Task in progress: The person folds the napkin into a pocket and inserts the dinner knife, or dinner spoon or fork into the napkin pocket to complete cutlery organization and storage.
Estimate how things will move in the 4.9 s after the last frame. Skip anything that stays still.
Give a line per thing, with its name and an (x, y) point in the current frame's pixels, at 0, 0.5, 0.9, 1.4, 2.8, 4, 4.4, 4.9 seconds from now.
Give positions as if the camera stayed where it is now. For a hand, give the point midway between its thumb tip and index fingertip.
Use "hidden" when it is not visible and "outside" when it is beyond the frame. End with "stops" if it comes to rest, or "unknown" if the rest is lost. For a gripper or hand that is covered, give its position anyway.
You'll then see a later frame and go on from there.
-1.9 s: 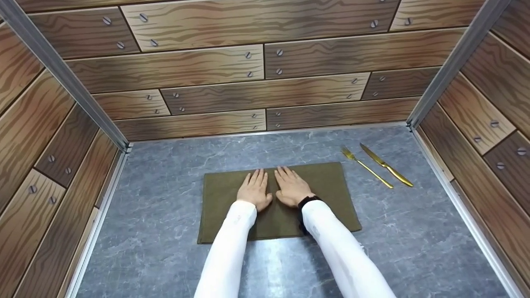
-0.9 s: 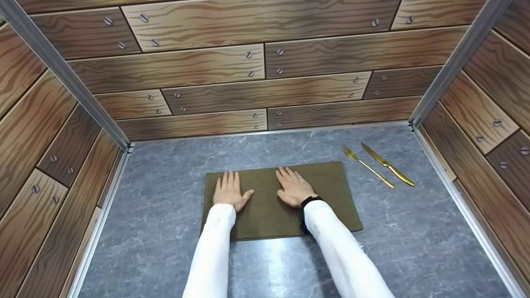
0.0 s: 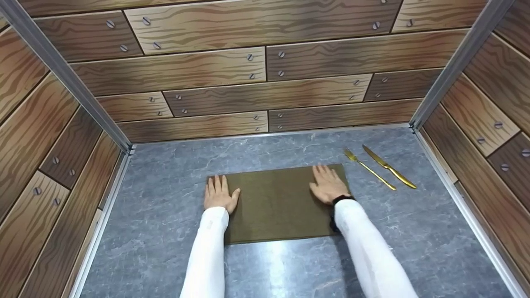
olive green cloth napkin: (280, 204) (280, 204) (280, 204) (280, 204) (280, 205) (281, 205) (277, 206) (269, 206)
right hand: (318, 177) (330, 176) (330, 176) (330, 176) (342, 173) (339, 166) (333, 169) (324, 165)

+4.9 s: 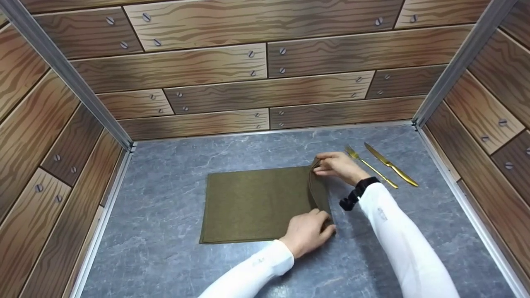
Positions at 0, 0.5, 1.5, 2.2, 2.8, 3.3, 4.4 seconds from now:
olive green cloth napkin: (270, 204) (271, 204) (292, 206) (280, 203) (269, 205) stops
left hand: (338, 225) (330, 207) (356, 222) (288, 225) (248, 231) (245, 223) (239, 225)
right hand: (326, 163) (344, 159) (351, 149) (290, 153) (260, 165) (256, 175) (282, 184)

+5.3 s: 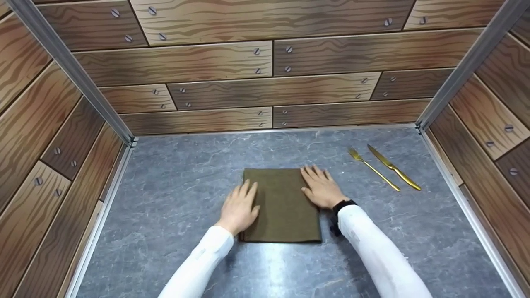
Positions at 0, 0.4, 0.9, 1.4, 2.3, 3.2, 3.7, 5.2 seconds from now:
left hand: (265, 197) (276, 187) (271, 187) (275, 190) (280, 212) (280, 212) (280, 211) (262, 188)
right hand: (308, 182) (306, 181) (305, 182) (304, 184) (306, 212) unknown

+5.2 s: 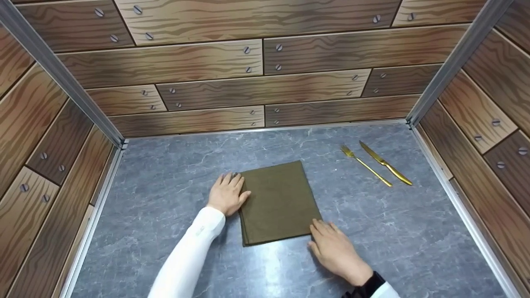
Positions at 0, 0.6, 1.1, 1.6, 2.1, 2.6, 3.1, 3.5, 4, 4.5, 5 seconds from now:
left hand: (255, 188) (249, 214) (261, 238) (267, 241) (264, 241) (264, 238) (299, 230) (320, 228) (319, 225) (313, 212) (290, 193)
right hand: (316, 235) (326, 203) (318, 185) (309, 177) (313, 178) (321, 190) (331, 208) (340, 217) (339, 220) (328, 224) (314, 231)

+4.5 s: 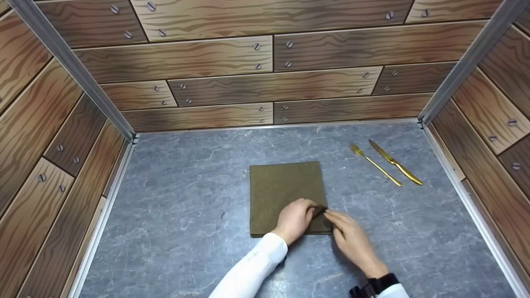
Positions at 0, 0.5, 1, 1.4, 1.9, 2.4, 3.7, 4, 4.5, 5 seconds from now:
left hand: (321, 209) (297, 190) (279, 183) (272, 182) (267, 183) (267, 184) (286, 209) unknown
right hand: (335, 221) (321, 228) unknown

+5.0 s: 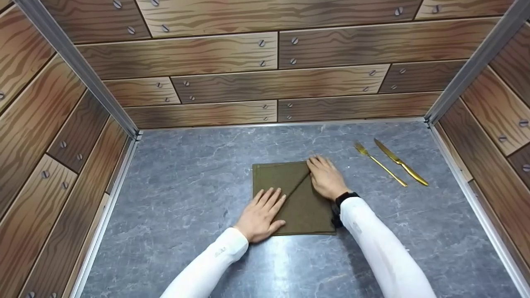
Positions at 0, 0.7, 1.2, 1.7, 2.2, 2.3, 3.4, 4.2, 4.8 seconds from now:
right hand: (316, 171) (311, 175) (305, 183) (307, 183) unknown

